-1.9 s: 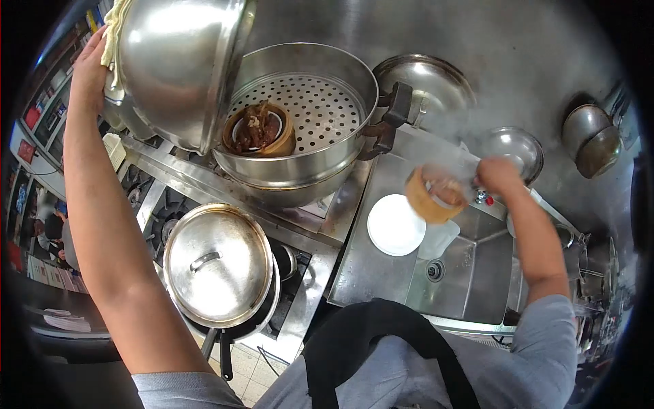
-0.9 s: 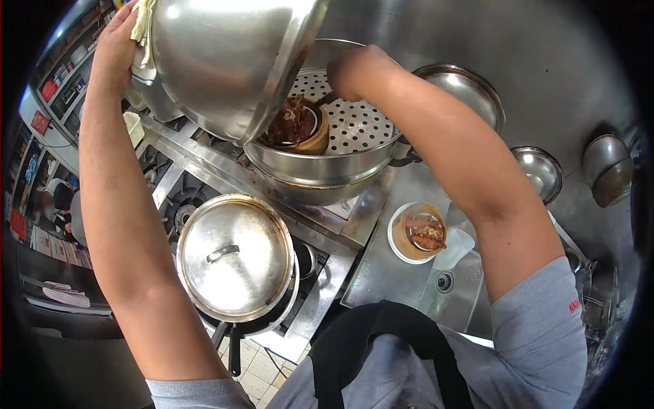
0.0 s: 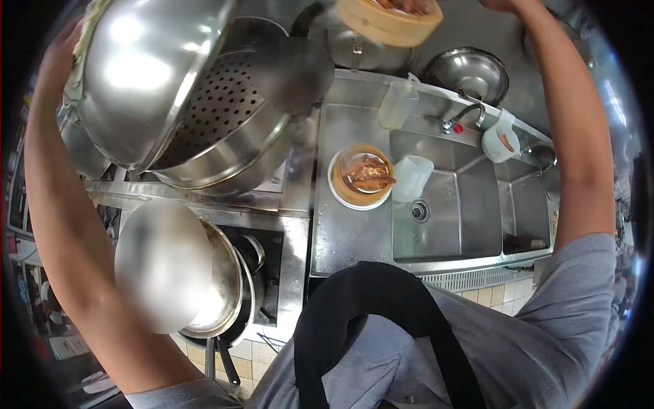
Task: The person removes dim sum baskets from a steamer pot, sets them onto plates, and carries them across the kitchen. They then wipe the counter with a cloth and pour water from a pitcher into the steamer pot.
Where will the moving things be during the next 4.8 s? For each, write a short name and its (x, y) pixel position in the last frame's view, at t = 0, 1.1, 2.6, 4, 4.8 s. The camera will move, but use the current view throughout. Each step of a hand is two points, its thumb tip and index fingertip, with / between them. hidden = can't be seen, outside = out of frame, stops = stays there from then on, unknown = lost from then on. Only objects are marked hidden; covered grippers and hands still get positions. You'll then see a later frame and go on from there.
domed steel steamer lid: (148, 77) (194, 77) stops
pale yellow cloth: (84, 46) (160, 26) stops
bamboo dim sum basket: (363, 176) (363, 176) (363, 176) (363, 176) (372, 190)
bamboo dim sum basket: (389, 14) (365, 163) (355, 165) (357, 163) (360, 158)
left hand: (83, 20)/(84, 19) (346, 195)/(327, 186) (373, 237)/(349, 225) (359, 199)/(343, 184) (358, 200)/(342, 174)
right hand: outside (422, 142)/(419, 140) (448, 128)/(441, 132) (419, 150)/(401, 150) (390, 154)/(384, 156)

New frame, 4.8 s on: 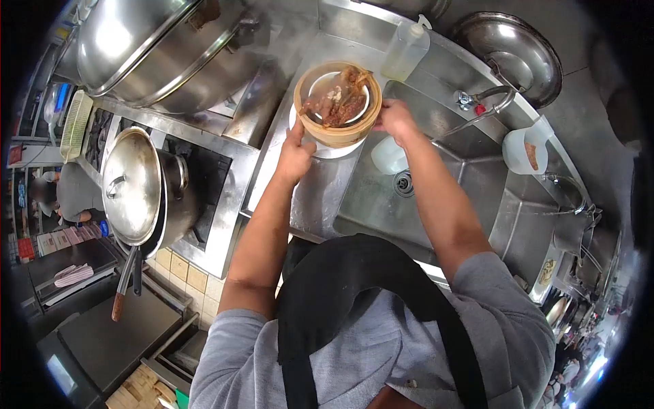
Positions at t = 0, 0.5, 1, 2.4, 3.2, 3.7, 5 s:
bamboo dim sum basket: (337, 99) (330, 100) (336, 98) (430, 364) (453, 407) outside (532, 386)
white plate: (329, 133) (328, 133) (326, 130) hidden (442, 386) (466, 397) (525, 378)
left hand: (311, 146)/(303, 111) (296, 129)/(290, 126) (297, 130)/(295, 130) (428, 353)/(433, 346) (462, 391)/(464, 387) (483, 396)/(483, 397) (536, 377)/(538, 376)
right hand: (374, 105)/(368, 105) (378, 83)/(362, 92) (381, 80)/(363, 88) (435, 401)/(443, 383) outside outside (526, 400)/(526, 393)

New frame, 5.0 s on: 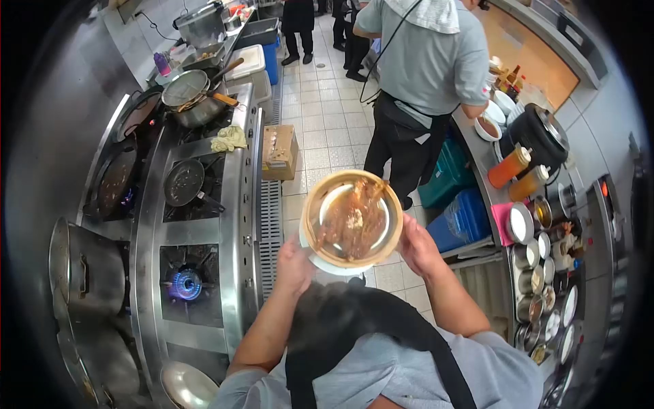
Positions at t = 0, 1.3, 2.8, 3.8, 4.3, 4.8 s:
bamboo dim sum basket: hidden (316, 57) (367, 32) (389, 28) (386, 23) (388, 21)
bamboo dim sum basket: (353, 218) (311, 36) (378, 24) (400, 25) (395, 19) (396, 16)
white plate: (342, 248) (314, 52) (369, 30) (392, 28) (389, 23) (390, 20)
left hand: (314, 245)/(310, 223) (300, 49)/(300, 45) (363, 25)/(368, 25) (391, 26)/(393, 29) (382, 20)/(384, 21) (381, 18)/(383, 21)
right hand: (412, 219)/(388, 208) (390, 160)/(390, 175) (382, 38)/(387, 47) (401, 25)/(405, 31) (392, 16)/(398, 26) (396, 16)/(401, 24)

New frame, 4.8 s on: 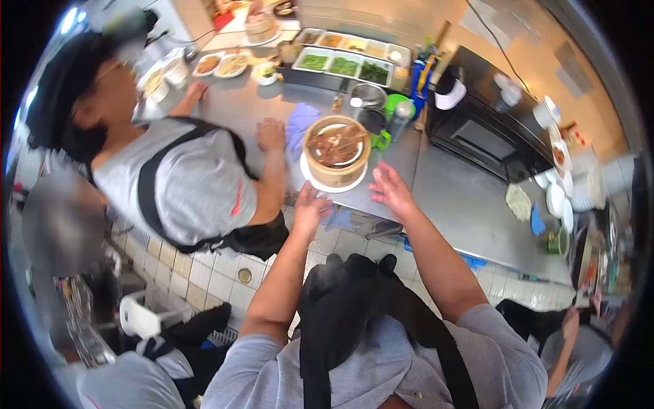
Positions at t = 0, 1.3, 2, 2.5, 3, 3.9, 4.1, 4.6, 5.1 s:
left hand: (324, 197)/(312, 183) (426, 279)/(423, 275) (516, 335)/(515, 331) (532, 317)/(530, 312) (561, 330)/(559, 327) (564, 308)/(561, 306) (574, 318)/(572, 315) (568, 330)/(566, 327) (575, 333)/(573, 330)
right hand: (378, 170)/(383, 165) (402, 394)/(397, 396) (440, 395)/(436, 395) (498, 390)/(492, 391) (523, 389)/(514, 393) (508, 402)/(505, 400) (505, 401)/(503, 400) (519, 395)/(513, 394) (506, 400)/(504, 400)

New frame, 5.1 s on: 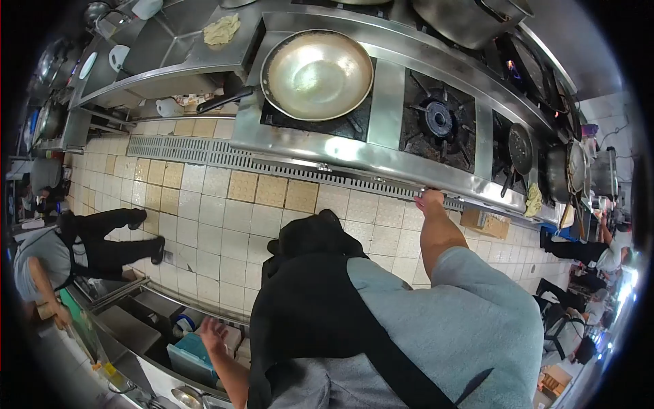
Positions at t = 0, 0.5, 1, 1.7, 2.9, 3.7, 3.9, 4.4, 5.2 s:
crumpled yellowish rag: (222, 30) (222, 30) (222, 30) (222, 30) (188, 60) (76, 81) (81, 80) (77, 83) (77, 86)
left hand: (210, 321)/(207, 316) (246, 328)/(250, 327) (202, 315)/(204, 313) (142, 253)/(147, 253) (100, 194)/(105, 196) (86, 188)/(89, 189) (85, 191)/(89, 194) (84, 195)/(87, 195) (74, 175)/(78, 176)
right hand: (428, 188)/(427, 188) (349, 216)/(357, 217) (241, 185)/(247, 182) (130, 95)/(133, 99) (202, 68)/(212, 61) (84, 77)/(84, 72) (86, 78)/(88, 73) (77, 94)/(80, 85) (85, 87)/(87, 83)

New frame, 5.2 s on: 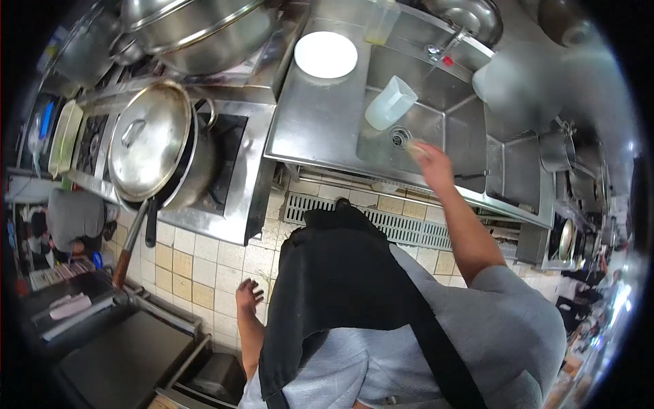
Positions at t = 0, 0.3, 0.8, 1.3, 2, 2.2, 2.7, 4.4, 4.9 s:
crumpled yellowish rag: (414, 148) (295, 147) (414, 175) (489, 195) (487, 201) stops
left hand: (252, 281)/(249, 277) (248, 287)/(243, 281) (264, 274)/(262, 267) (288, 259)/(282, 255) (290, 201)/(280, 191) (284, 164)/(277, 145) outside unknown
right hand: (418, 156)/(414, 146) (294, 159)/(284, 148) (414, 190)/(411, 178) (490, 197)/(492, 190) (435, 157)/(434, 152) (411, 140)/(411, 135) (386, 94)/(390, 99) unknown

